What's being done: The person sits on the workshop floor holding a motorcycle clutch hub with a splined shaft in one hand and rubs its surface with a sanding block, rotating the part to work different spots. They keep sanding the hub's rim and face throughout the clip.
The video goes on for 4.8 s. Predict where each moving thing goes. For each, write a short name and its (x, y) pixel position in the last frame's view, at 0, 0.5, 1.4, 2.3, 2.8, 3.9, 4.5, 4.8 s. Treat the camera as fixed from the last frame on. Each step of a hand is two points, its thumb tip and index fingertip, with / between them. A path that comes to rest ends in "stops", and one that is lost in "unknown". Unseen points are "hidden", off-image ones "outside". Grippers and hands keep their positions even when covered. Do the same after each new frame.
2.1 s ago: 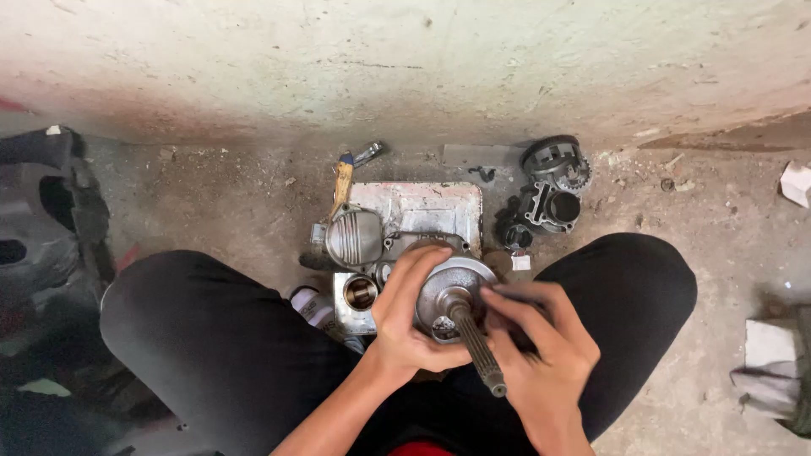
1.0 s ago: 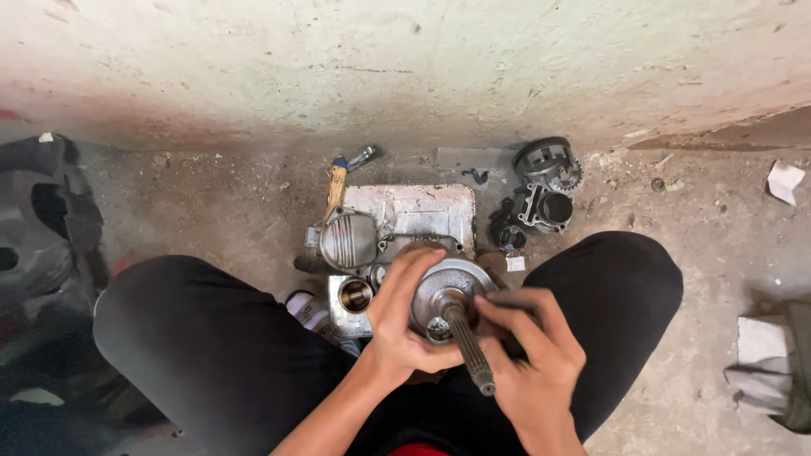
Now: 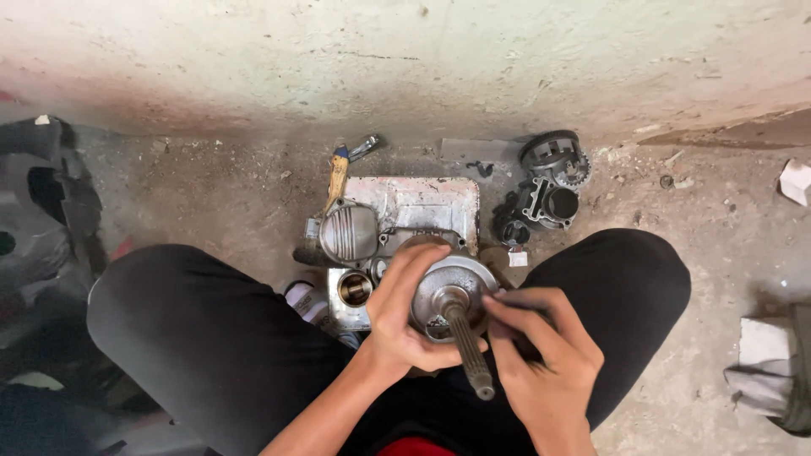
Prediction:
small dark sanding block: (506, 315) (510, 321) (504, 312) (491, 301) (486, 298) (511, 320) (491, 301) (503, 314)
right hand: (496, 317)/(490, 298) (500, 321)/(495, 303) (497, 315)/(489, 293) (485, 300)/(475, 280) (476, 304)/(468, 277) (500, 324)/(494, 303) (483, 308)/(477, 280) (494, 317)/(488, 294)

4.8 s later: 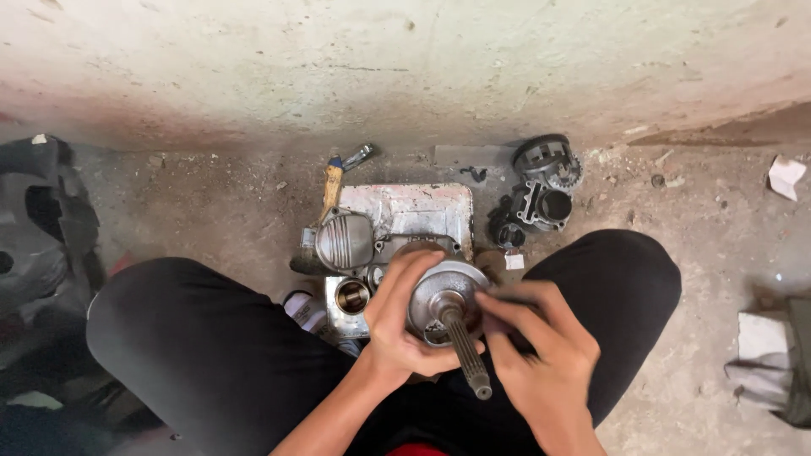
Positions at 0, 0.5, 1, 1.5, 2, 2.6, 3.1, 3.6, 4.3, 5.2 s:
small dark sanding block: (499, 313) (492, 304) (499, 318) (505, 324) (493, 301) (504, 319) (503, 311) (495, 296) (505, 309) (486, 293)
right hand: (491, 316)/(484, 293) (491, 312)/(479, 282) (488, 318)/(483, 299) (497, 324)/(491, 308) (482, 307)/(478, 281) (495, 323)/(492, 304) (492, 318)/(491, 294) (487, 307)/(483, 280) (495, 313)/(493, 292) (479, 297)/(472, 273)

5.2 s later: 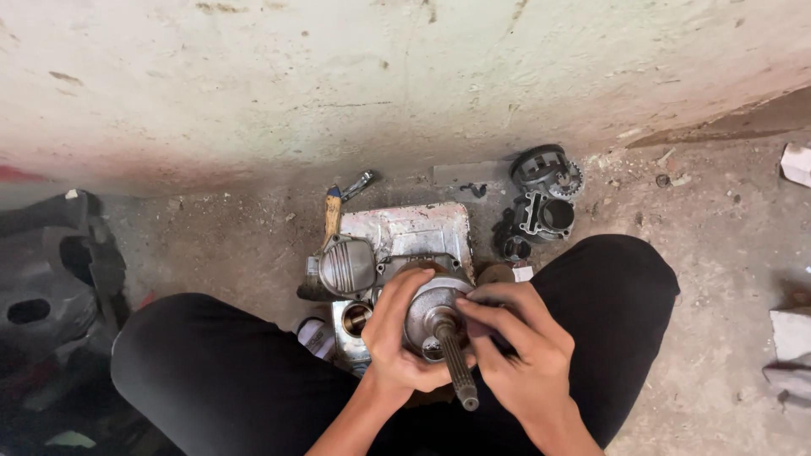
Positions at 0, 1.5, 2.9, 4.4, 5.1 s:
small dark sanding block: (482, 318) (486, 317) (500, 335) (473, 317) (471, 315)
right hand: (475, 322)/(466, 300) (476, 317)/(471, 299) (492, 341)/(486, 321) (468, 323)/(454, 303) (477, 328)/(448, 302)

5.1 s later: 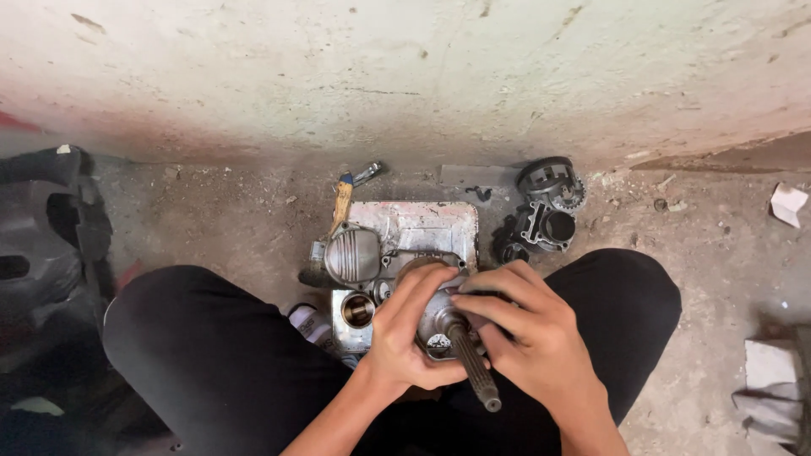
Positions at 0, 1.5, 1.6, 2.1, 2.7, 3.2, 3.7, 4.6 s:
small dark sanding block: (480, 310) (510, 327) (500, 315) (505, 323) (513, 324) (508, 322) (506, 314) (510, 335)
right hand: (484, 324)/(458, 296) (504, 331)/(497, 312) (493, 316)/(485, 297) (499, 324)/(489, 306) (502, 324)/(503, 306) (500, 307)/(499, 289) (491, 309)/(496, 289) (496, 333)/(504, 311)

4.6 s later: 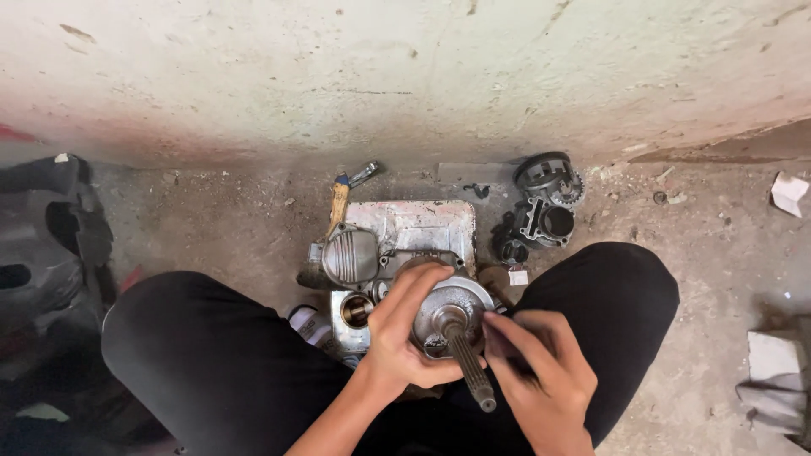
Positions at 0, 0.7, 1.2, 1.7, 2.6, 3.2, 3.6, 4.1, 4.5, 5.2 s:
small dark sanding block: (503, 337) (495, 323) (496, 330) (494, 329) (490, 319) (500, 340) (498, 337) (502, 335) (499, 327) (498, 323)
right hand: (489, 334)/(496, 313) (487, 332)/(483, 299) (486, 341)/(482, 308) (484, 342)/(481, 304) (481, 332)/(481, 297) (482, 354)/(490, 318) (483, 351)/(487, 315) (485, 347)/(488, 312) (496, 340)/(483, 304) (496, 337)/(481, 304)

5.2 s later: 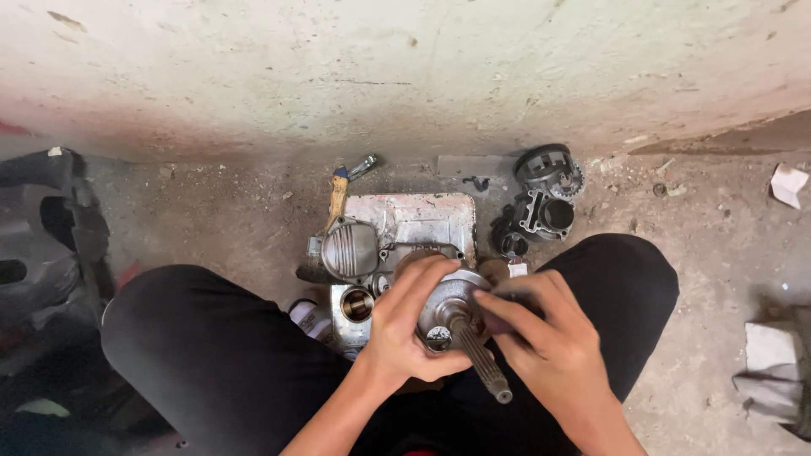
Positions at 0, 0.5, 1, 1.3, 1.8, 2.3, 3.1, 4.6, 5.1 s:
right hand: (497, 327)/(483, 293) (503, 338)/(495, 304) (496, 337)/(489, 303) (487, 338)/(489, 305) (487, 335)/(486, 304) (480, 317)/(476, 289) (492, 340)/(493, 303) (488, 319)/(485, 290) (493, 321)/(487, 294)

